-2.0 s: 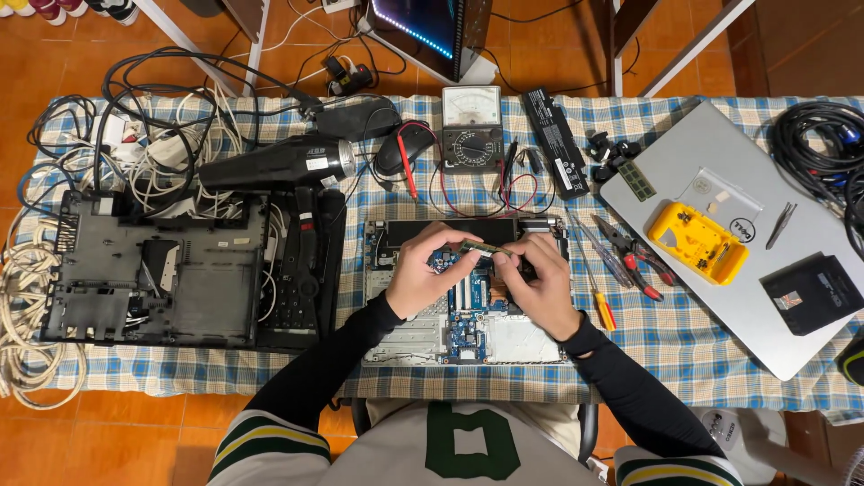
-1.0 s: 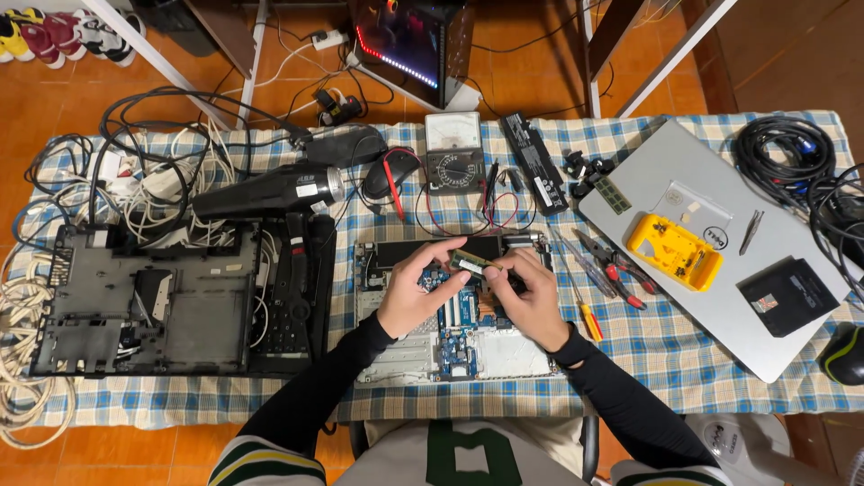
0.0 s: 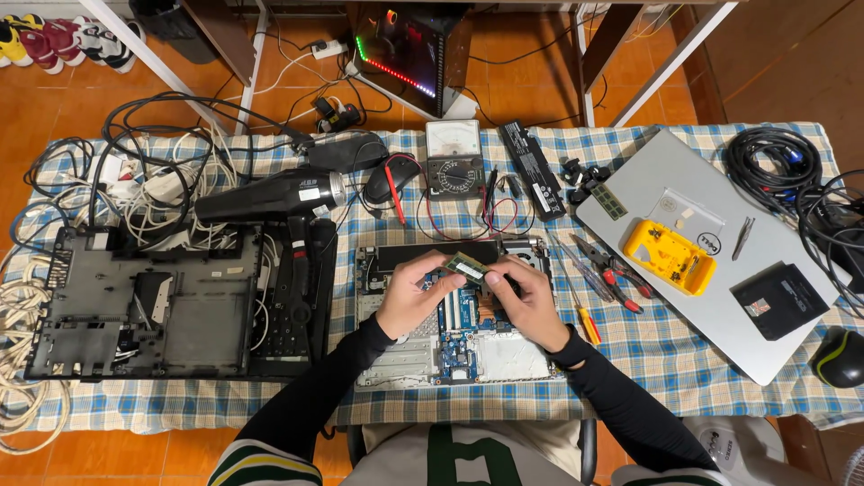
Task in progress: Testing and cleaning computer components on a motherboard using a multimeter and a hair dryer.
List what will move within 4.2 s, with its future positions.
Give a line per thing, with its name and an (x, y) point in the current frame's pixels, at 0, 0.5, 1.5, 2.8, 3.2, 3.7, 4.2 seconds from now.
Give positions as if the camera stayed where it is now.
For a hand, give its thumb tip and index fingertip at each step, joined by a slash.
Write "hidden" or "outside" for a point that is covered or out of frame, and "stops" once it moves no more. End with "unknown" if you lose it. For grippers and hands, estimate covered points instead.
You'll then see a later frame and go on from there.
green RAM stick: (467, 267) (467, 262) (467, 262) (462, 264) (452, 247) (439, 236) (438, 232)
left hand: (463, 281)/(463, 261) (463, 278)/(465, 266) (460, 275)/(464, 261) (467, 282)/(472, 253) (450, 259)/(450, 244) (443, 252)/(430, 203) (440, 256)/(437, 209)

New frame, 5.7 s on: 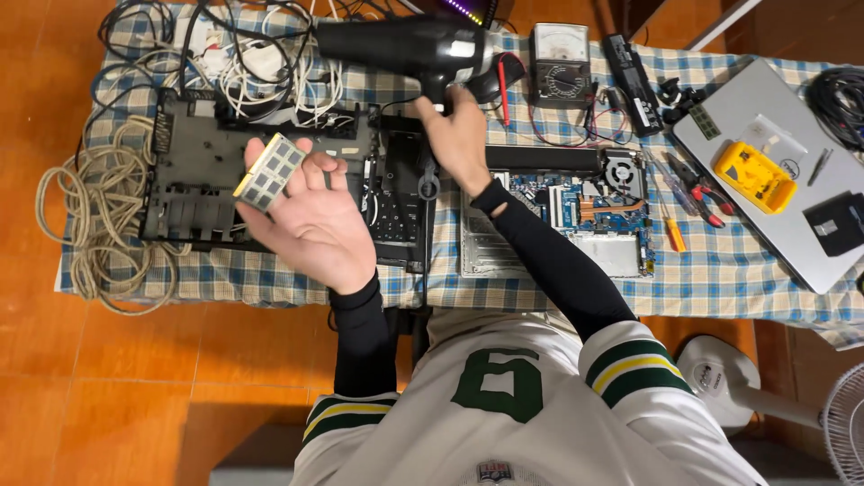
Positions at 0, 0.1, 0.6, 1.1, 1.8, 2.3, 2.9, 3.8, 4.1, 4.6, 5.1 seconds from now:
green RAM stick: (270, 171) (291, 160) (411, 143) (461, 165) (469, 173) (463, 171) (476, 162) (466, 164) (467, 163) (469, 160) (461, 155)
black hair dryer: (412, 46) (439, 23) (653, 199) (627, 266) (591, 270) (591, 265) (603, 264) (610, 257) stops
left hand: (238, 209)/(259, 143) (261, 196)/(281, 133) (379, 161)/(411, 120) (440, 182)/(469, 150) (443, 179)/(475, 156) (444, 184)/(472, 152) (473, 190)/(463, 140) (441, 170)/(477, 169) (441, 169)/(477, 160) (457, 178)/(464, 148) (473, 177)/(446, 129)
right hand: (419, 103)/(440, 104) (443, 97)/(457, 91) (603, 243)/(595, 237) (580, 293)/(578, 300) (555, 296)/(551, 288) (553, 289)/(552, 283) (563, 285)/(558, 289) (567, 281)/(565, 275) (565, 280)/(561, 278) (564, 280)/(560, 279) (563, 280)/(558, 284)

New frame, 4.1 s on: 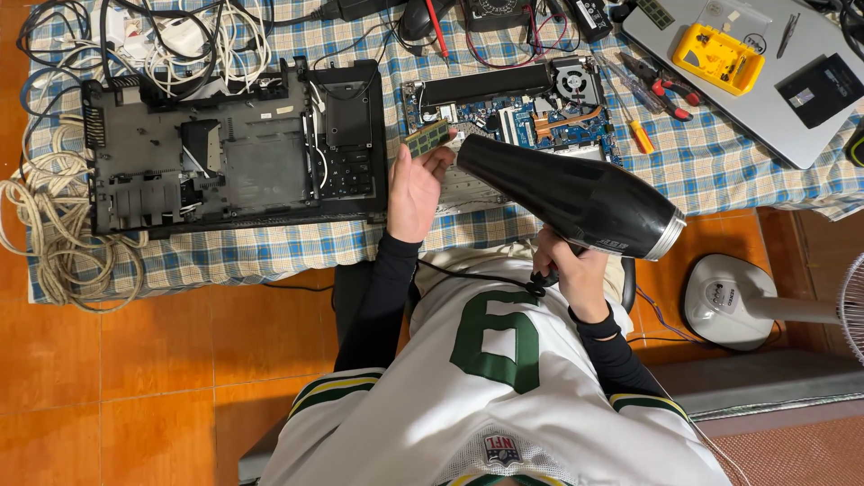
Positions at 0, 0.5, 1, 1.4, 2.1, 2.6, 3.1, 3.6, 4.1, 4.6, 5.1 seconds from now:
green RAM stick: (427, 138) (428, 134) (421, 133) (414, 138) (423, 137) (432, 138) (433, 140) (436, 140) (440, 142) (444, 137) (447, 136)
black hair dryer: (581, 198) (578, 198) (577, 197) (574, 197) (563, 201) stops
left hand: (401, 148)/(437, 133) (419, 154)/(421, 124) (437, 152)/(402, 110) (434, 150)/(412, 114) (427, 150)/(423, 121) (429, 150)/(430, 160) (432, 150)/(437, 147) (427, 150)/(435, 159) (426, 151)/(430, 136) (433, 153)/(427, 138) (439, 152)/(436, 141)

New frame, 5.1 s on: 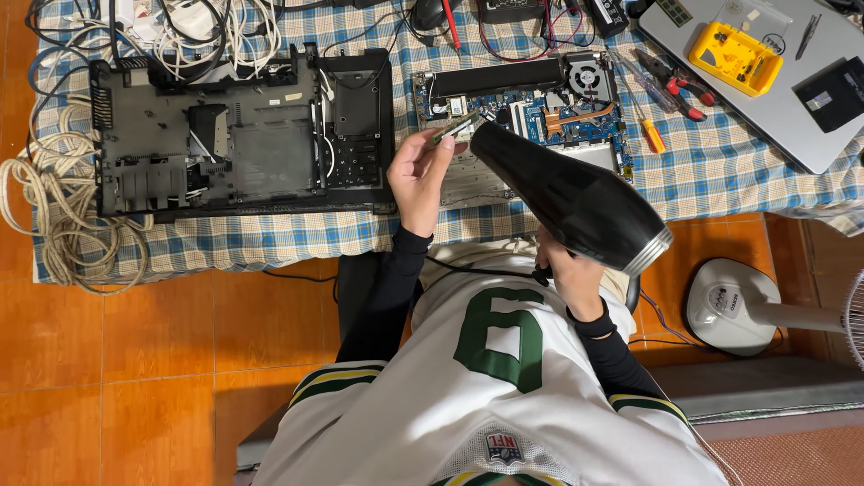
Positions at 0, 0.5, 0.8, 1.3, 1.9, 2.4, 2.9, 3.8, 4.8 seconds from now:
green RAM stick: (455, 127) (446, 129) (443, 126) (436, 121) (433, 127) (413, 121) (412, 120) (421, 130) (444, 130)
black hair dryer: (575, 198) (569, 202) (574, 202) (564, 206) (561, 206) (555, 206) (553, 209) (566, 199) (573, 197)
left hand: (447, 143)/(444, 131) (447, 146)/(435, 144) (446, 143)/(433, 146) (440, 139)/(416, 109) (437, 142)/(429, 128) (428, 136)/(384, 104) (416, 137)/(410, 101) (427, 136)/(423, 108) (448, 144)/(450, 136)
right hand: (545, 234)/(543, 230) (541, 235)/(534, 234) (545, 236)/(541, 232) (542, 242)/(527, 225) (541, 244)/(525, 223) (539, 244)/(521, 222) (532, 244)/(519, 226) (539, 232)/(534, 222) (546, 233)/(541, 231)

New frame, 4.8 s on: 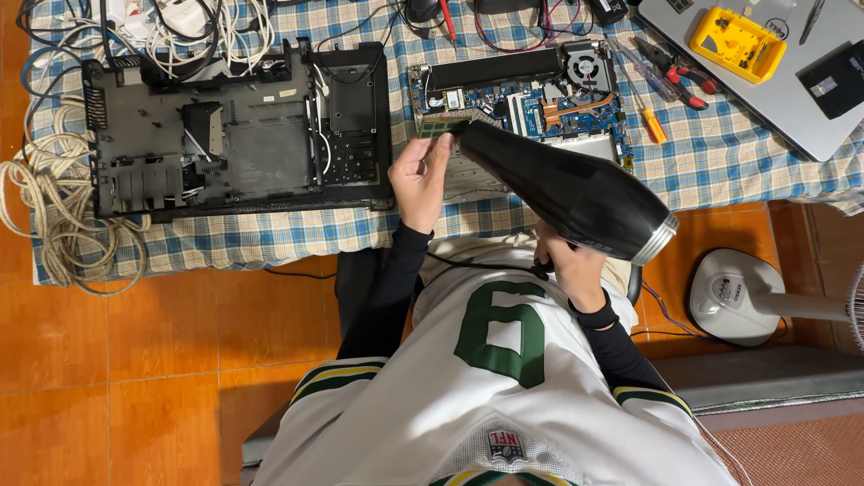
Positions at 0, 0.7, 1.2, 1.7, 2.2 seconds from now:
green RAM stick: (443, 127) (441, 152) (437, 155) (436, 154) (412, 130)
left hand: (447, 141)/(449, 133) (454, 148)/(451, 123) (460, 152)/(451, 122) (453, 147)/(443, 121) (415, 143)/(411, 115)
right hand: (547, 229)/(542, 228) (546, 235)/(538, 234) (542, 241)/(527, 220) (543, 242)/(525, 219) (554, 232)/(547, 217)

